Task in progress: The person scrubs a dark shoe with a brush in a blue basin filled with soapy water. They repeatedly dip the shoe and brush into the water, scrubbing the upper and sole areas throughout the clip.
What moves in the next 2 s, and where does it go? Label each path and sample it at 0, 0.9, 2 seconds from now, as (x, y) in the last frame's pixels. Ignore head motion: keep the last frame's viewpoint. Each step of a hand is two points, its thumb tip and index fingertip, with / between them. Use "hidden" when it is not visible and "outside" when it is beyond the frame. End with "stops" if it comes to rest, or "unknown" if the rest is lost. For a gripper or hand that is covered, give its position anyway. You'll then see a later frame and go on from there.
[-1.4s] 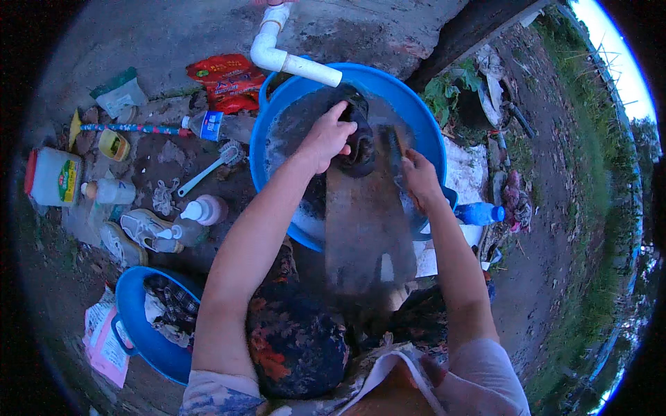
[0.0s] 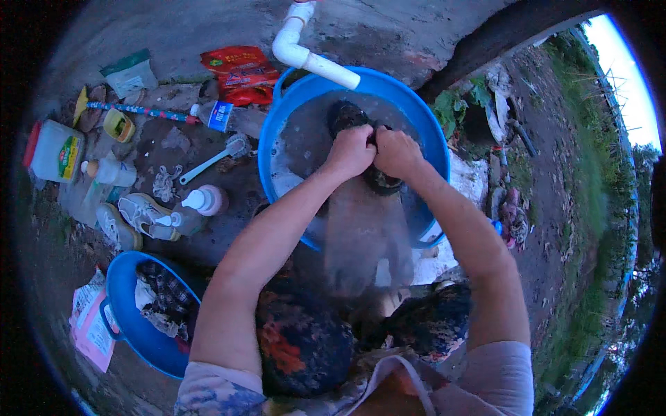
dark shoe: (365, 146) (386, 144) (364, 145)
left hand: (371, 146)/(371, 139) (366, 107)/(387, 114) (344, 107)/(370, 119)
right hand: (382, 151)/(384, 145) (402, 165)/(404, 157) (402, 193)/(401, 174)

